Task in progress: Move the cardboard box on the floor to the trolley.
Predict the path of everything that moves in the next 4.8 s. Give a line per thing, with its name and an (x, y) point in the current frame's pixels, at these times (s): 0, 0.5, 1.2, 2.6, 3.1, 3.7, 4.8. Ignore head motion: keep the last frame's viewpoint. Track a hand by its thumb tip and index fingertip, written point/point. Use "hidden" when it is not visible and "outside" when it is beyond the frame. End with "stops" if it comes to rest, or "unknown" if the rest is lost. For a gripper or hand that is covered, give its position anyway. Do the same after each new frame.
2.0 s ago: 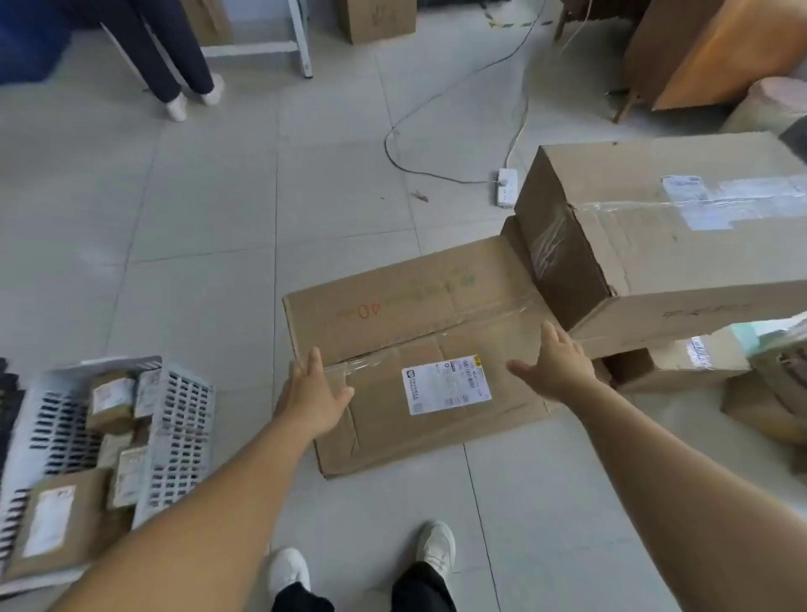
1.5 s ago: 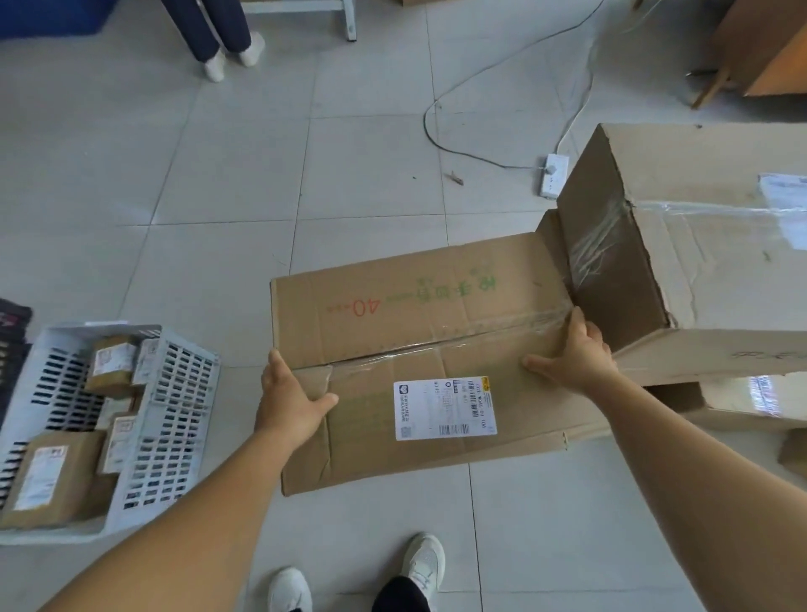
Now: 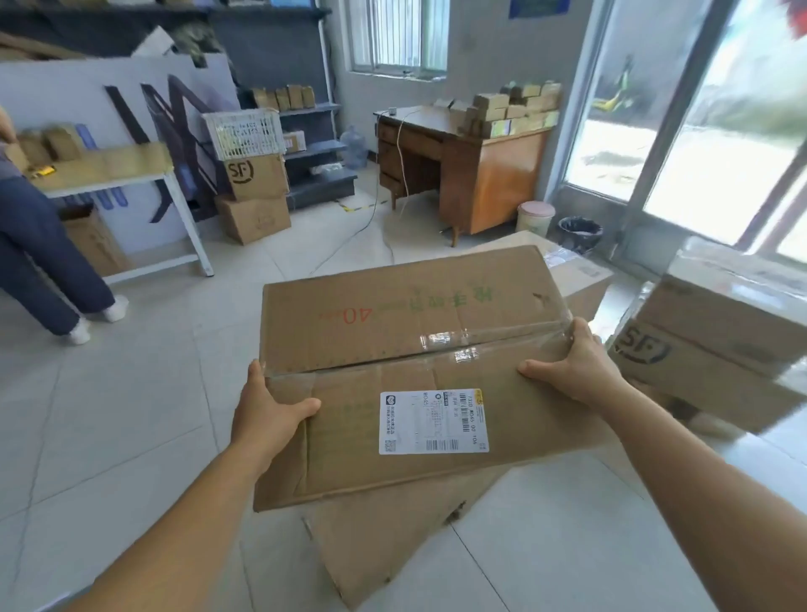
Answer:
cardboard box with red 40 and green print: (422, 372) (651, 346) outside hidden hidden outside hidden
left hand: (322, 397)/(260, 356) (510, 337)/(468, 288) outside unknown
right hand: (519, 364)/(561, 330) outside unknown

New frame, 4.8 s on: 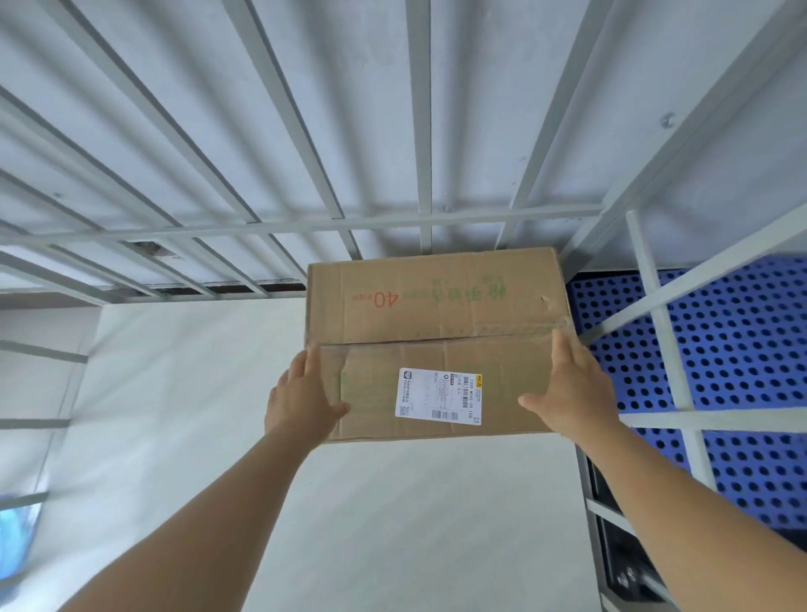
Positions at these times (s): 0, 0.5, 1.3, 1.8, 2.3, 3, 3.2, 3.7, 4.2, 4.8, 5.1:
left hand: (349, 401)/(312, 340) (176, 565)/(109, 448) unknown
right hand: (518, 389)/(564, 323) (406, 514)/(423, 368) unknown

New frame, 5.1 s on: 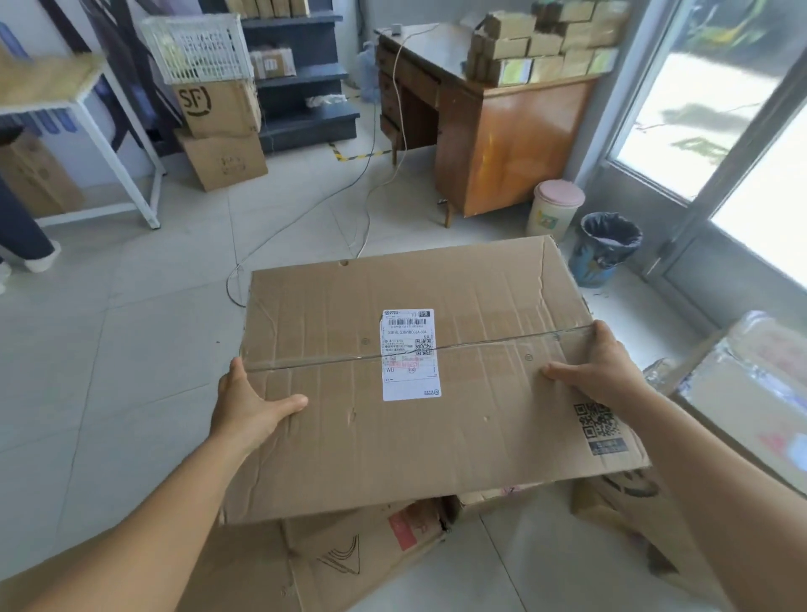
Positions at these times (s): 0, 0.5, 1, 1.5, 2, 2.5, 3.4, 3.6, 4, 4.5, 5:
large cardboard box with QR code: (422, 376) (561, 421) outside hidden hidden hidden hidden hidden hidden hidden hidden
left hand: (306, 395)/(235, 352) (378, 395)/(309, 303) outside/(768, 326) unknown
right hand: (538, 369)/(582, 330) outside unknown

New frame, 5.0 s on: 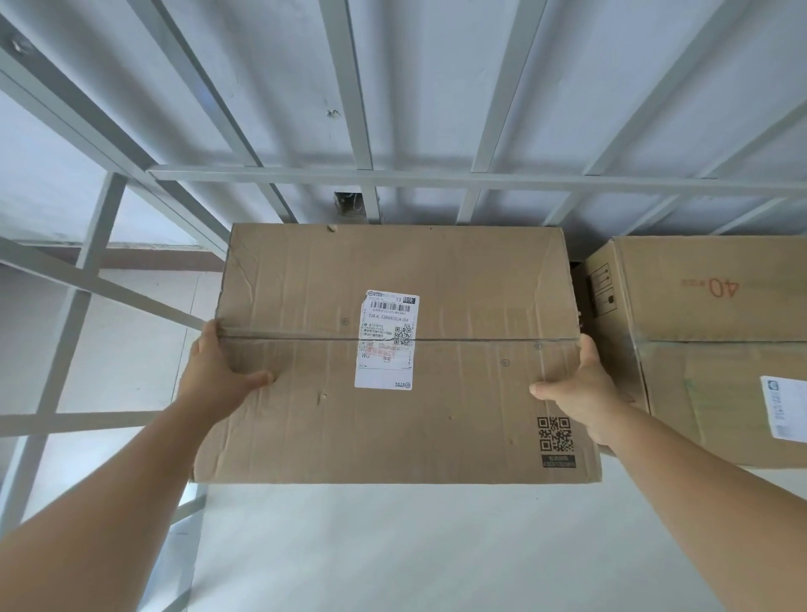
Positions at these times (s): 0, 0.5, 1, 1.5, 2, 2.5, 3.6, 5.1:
left hand: (273, 376)/(216, 320) (279, 368)/(232, 316) (304, 405)/(267, 346) outside/(148, 484) unknown
right hand: (529, 391)/(572, 341) (519, 392)/(560, 341) (516, 400)/(550, 321) (512, 600)/(514, 390) unknown

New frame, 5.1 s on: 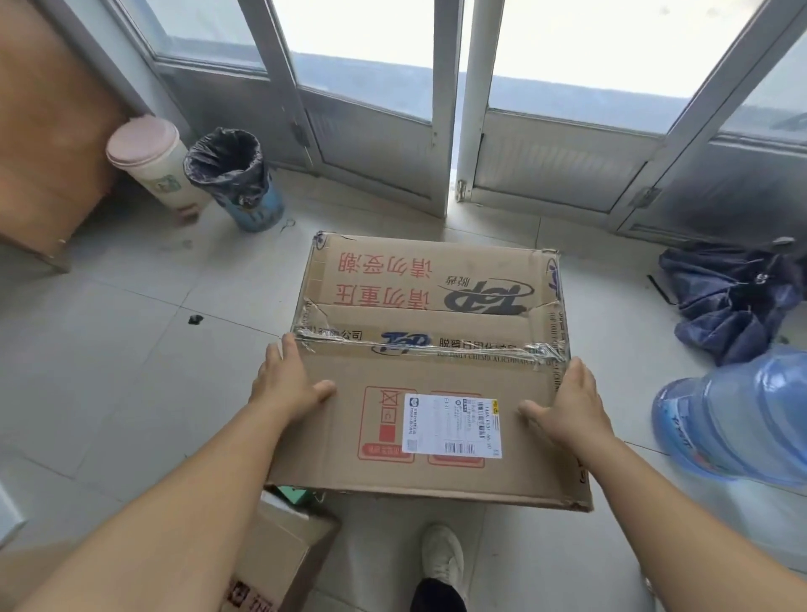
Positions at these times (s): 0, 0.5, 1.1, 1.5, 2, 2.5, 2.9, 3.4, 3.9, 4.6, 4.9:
cardboard box with TOP logo and red print: (431, 368) (434, 369) (502, 344) outside hidden hidden hidden hidden outside outside outside
left hand: (334, 379)/(283, 329) (339, 379)/(286, 328) (344, 373)/(276, 278) (554, 559)/(437, 246) unknown
right hand: (518, 402)/(580, 356) (514, 396)/(576, 349) (661, 454)/outside unknown

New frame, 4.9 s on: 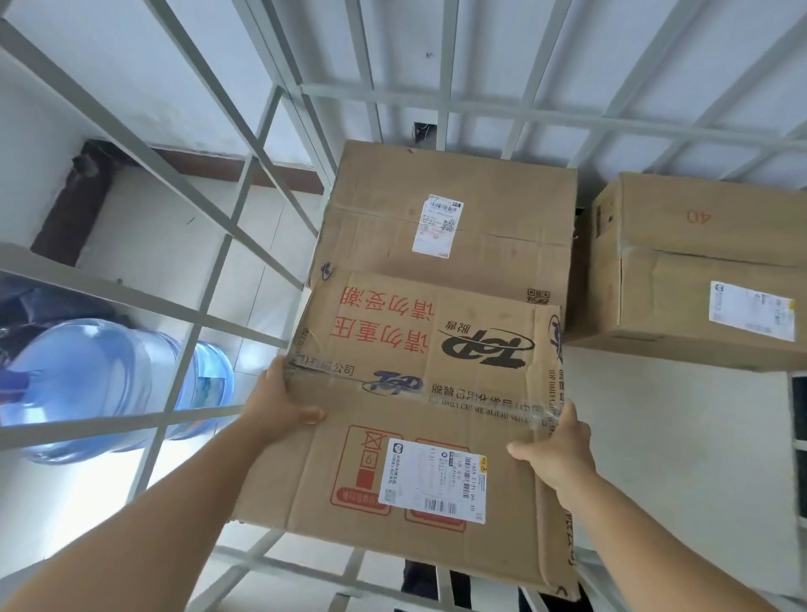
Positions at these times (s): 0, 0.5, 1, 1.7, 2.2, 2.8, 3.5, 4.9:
cardboard box with TOP logo and red print: (416, 427) (404, 416) (398, 411) (390, 399) (390, 399) (390, 399) hidden hidden
left hand: (329, 417)/(297, 366) (318, 419)/(289, 376) (316, 414)/(282, 370) (341, 428)/(310, 362) unknown
right hand: (513, 447)/(549, 406) (479, 439)/(519, 402) (464, 435)/(505, 394) (471, 428)/(480, 334) outside/(364, 570) unknown

